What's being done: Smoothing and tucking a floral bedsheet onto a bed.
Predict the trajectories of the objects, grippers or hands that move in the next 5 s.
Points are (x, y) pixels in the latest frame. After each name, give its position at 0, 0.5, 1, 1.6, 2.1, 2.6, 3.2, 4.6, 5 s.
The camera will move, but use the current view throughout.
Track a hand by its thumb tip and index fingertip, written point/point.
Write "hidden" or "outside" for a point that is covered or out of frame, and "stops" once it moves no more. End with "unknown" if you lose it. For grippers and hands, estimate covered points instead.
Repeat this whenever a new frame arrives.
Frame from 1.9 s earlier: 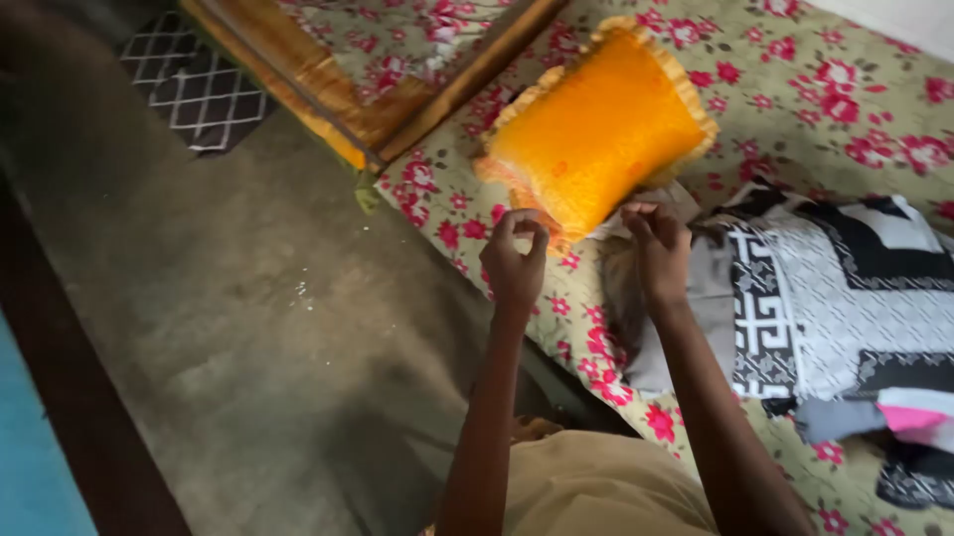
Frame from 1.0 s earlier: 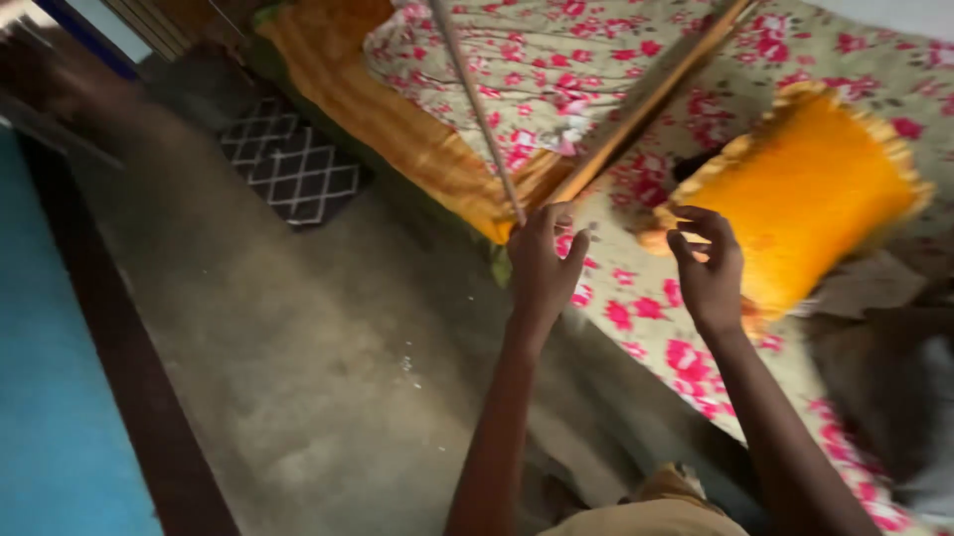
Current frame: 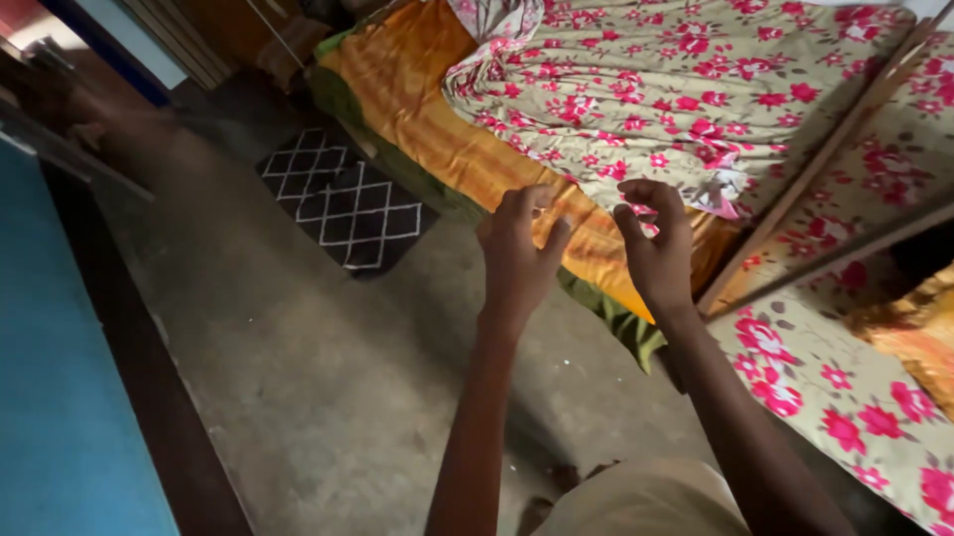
beige bedsheet with pink flowers: (656, 82) (656, 82) (656, 82) (656, 82) (644, 118) (662, 107) (707, 116) (730, 166) (738, 175)
left hand: (568, 223)/(551, 196) (506, 157)/(489, 132) (528, 171)/(528, 142) (598, 208)/(607, 186) (585, 237)/(608, 221) (643, 258)/(655, 254) (628, 280)/(647, 276) (621, 374)/(642, 370) (611, 409)/(618, 404)
right hand: (619, 209)/(625, 190) (565, 171)/(573, 156) (581, 186)/(596, 176) (641, 234)/(661, 226) (647, 261)/(654, 252) (660, 271)/(666, 251) (647, 338)/(688, 321) (729, 477)/(740, 458) (721, 507)/(732, 500)

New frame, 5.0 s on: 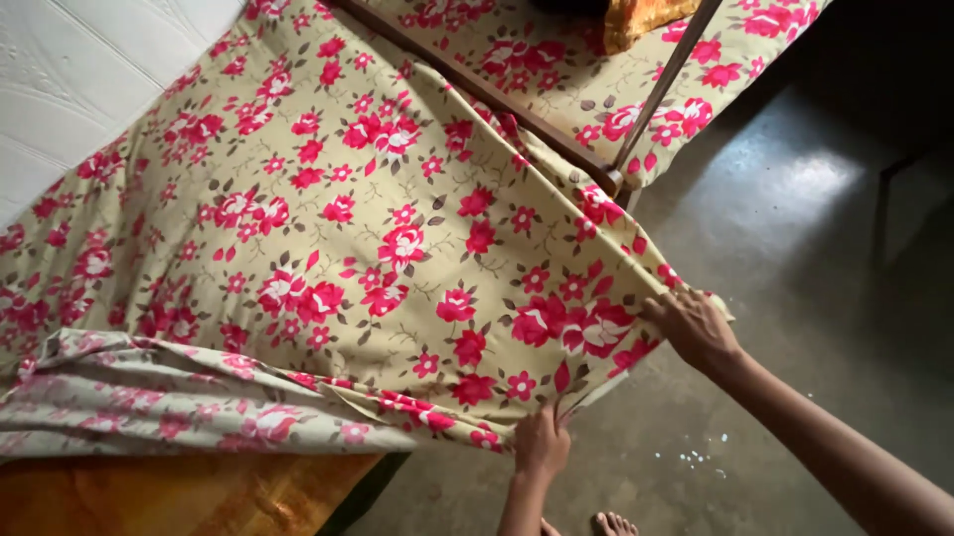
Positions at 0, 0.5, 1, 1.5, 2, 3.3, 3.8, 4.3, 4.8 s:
beige bedsheet with pink flowers: (320, 238) (345, 238) (358, 236) (350, 249) (308, 257) (215, 306) (215, 322) (163, 381) (155, 415)
left hand: (564, 414)/(557, 406) (597, 418)/(582, 384) (571, 420)/(570, 384) (580, 434)/(574, 399) (565, 445)/(545, 395) (320, 433)/(336, 375) (318, 507)/(330, 487) outside/(295, 526) outside
right hand: (656, 318)/(647, 308) (729, 341)/(705, 320) (729, 337)/(710, 317) (734, 337)/(714, 317) (672, 379)/(649, 342) (384, 436)/(382, 400) (391, 516)/(380, 508) outside/(361, 534) outside

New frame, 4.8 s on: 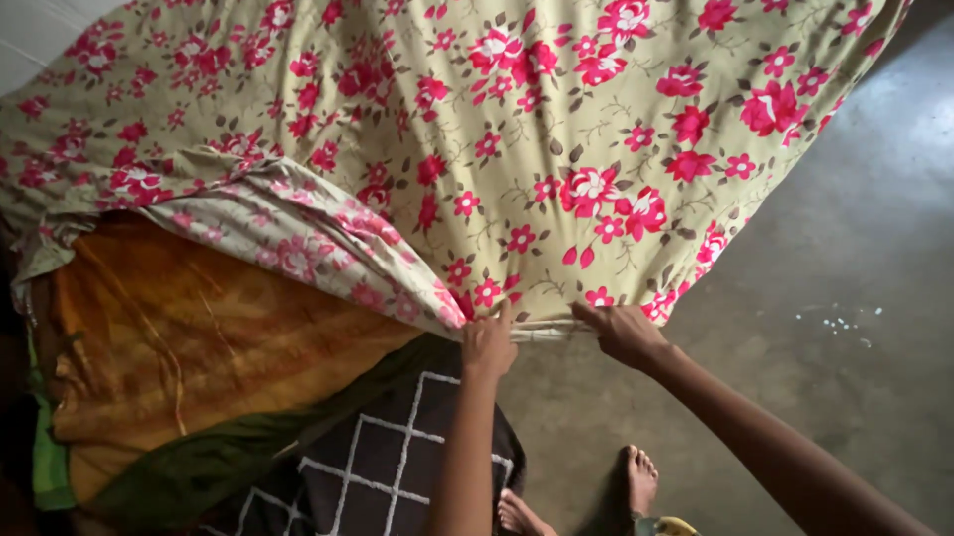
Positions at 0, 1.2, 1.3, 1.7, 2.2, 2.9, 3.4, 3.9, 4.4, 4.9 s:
beige bedsheet with pink flowers: (440, 127) (318, 154) (309, 154) (313, 163) (331, 158) (292, 188) (243, 231) (233, 282) (220, 318) (189, 324)
left hand: (507, 339)/(502, 302) (359, 320)/(346, 280) (351, 316)/(339, 276) (342, 305)/(336, 265) (335, 290)/(345, 243) (306, 379)/(313, 369) (281, 430)/(292, 408) (276, 484)/(280, 458) outside/(256, 507) (196, 477)/(195, 441)
right hand: (605, 328)/(577, 308) (423, 320)/(413, 287) (412, 318)/(404, 286) (396, 296)/(406, 257) (388, 308)/(396, 300) (349, 422)/(362, 402) (380, 461)/(372, 438) (386, 487)/(376, 475) (363, 525)/(360, 480) (240, 471)/(239, 440)

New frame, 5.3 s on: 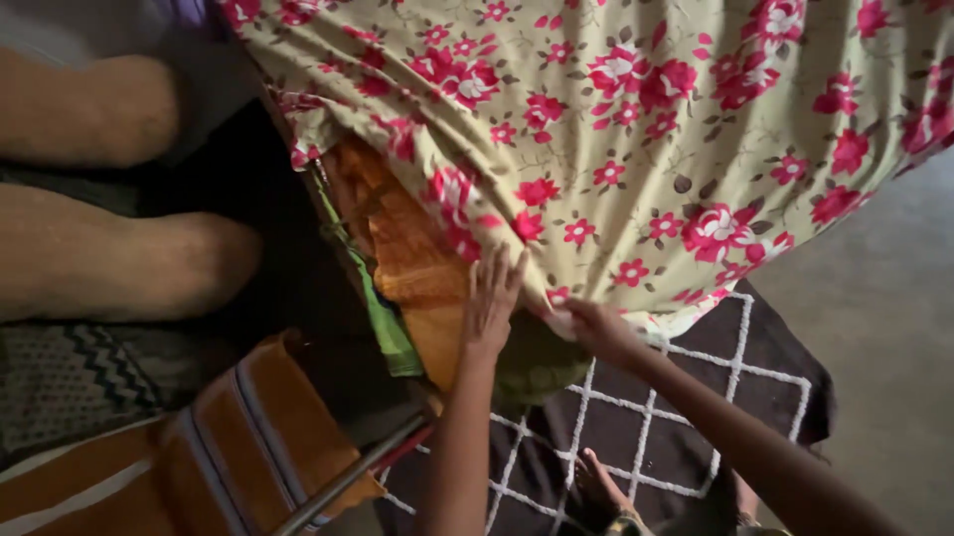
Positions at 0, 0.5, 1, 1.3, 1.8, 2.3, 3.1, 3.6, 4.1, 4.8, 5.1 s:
beige bedsheet with pink flowers: (589, 119) (582, 130) (598, 143) (599, 153) (631, 196) (651, 261) (676, 158) (662, 167) (694, 197) (617, 93) (630, 89)
left hand: (498, 300)/(518, 249) (477, 329)/(479, 304) (480, 323)/(482, 319) (470, 351)/(470, 348) (464, 414)/(469, 393) (475, 473)/(468, 441) (429, 394)/(428, 354) (464, 438)/(470, 426) (610, 462)/(593, 405) (620, 408)/(625, 385) (713, 332)/(723, 309)
right hand: (574, 315)/(561, 302) (581, 353)/(567, 342) (576, 372)/(583, 349) (578, 374)/(581, 364) (622, 407)/(615, 400) (646, 448)/(638, 441) (636, 361)/(630, 343) (624, 414)/(623, 413) (619, 435)/(626, 426) (764, 403)/(762, 397) (834, 345)/(818, 325)

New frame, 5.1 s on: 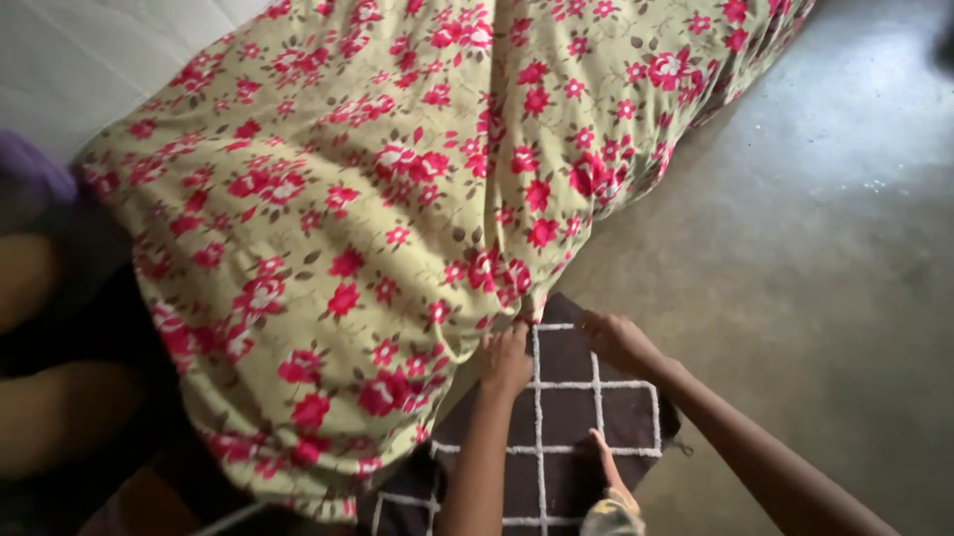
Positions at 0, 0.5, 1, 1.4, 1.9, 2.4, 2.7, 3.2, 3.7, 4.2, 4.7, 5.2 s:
beige bedsheet with pink flowers: (402, 186) (405, 165) (421, 164) (412, 162) (473, 132) (479, 113) (480, 119) (491, 112) (490, 109) (485, 98) (479, 99) (522, 75)
left hand: (519, 350)/(522, 330) (562, 291)/(555, 274) (613, 232)/(593, 236) (573, 216)/(580, 226) (601, 195)/(605, 207) (586, 168)/(586, 176) (606, 196)/(595, 190) (574, 174)/(555, 174) (551, 202)/(553, 204) (487, 254)/(483, 230) (518, 234)/(521, 219) (479, 284)/(475, 261)
right hand: (591, 339)/(580, 326) (634, 276)/(624, 263) (651, 212)/(645, 204) (642, 200)/(636, 192) (615, 216)/(636, 164) (616, 169)/(595, 142) (606, 137)/(601, 135) (615, 120)/(612, 118) (608, 110)/(607, 111) (605, 105)/(606, 111) (628, 209)/(633, 242) (713, 17)/(692, 26)

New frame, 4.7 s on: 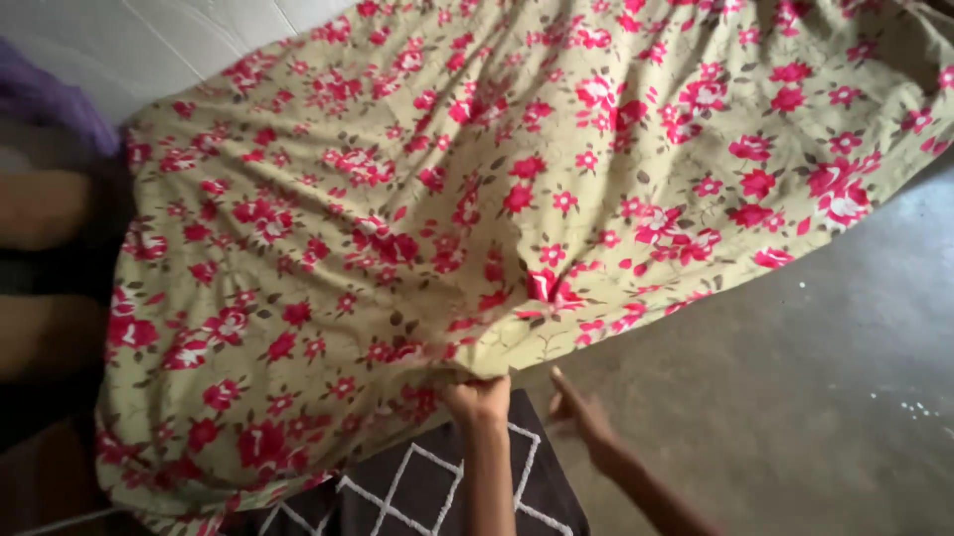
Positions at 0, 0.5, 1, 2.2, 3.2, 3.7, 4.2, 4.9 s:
beige bedsheet with pink flowers: (455, 201) (464, 220) (489, 214) (464, 102) (510, 230) (499, 204) (495, 194) (473, 40)
left hand: (440, 352)/(449, 338) (328, 423)/(351, 386) (315, 424)/(308, 429) (119, 306)/(173, 339) (372, 526)/(383, 531) (356, 502)/(370, 505) (337, 451)/(350, 453) (53, 266)/(88, 257)
right hand: (557, 378)/(555, 410) (723, 219)/(701, 215) (802, 232)/(805, 242) (836, 84)/(835, 85) (812, 292)/(810, 306) (813, 266)/(798, 267) (811, 239)/(791, 212) outside

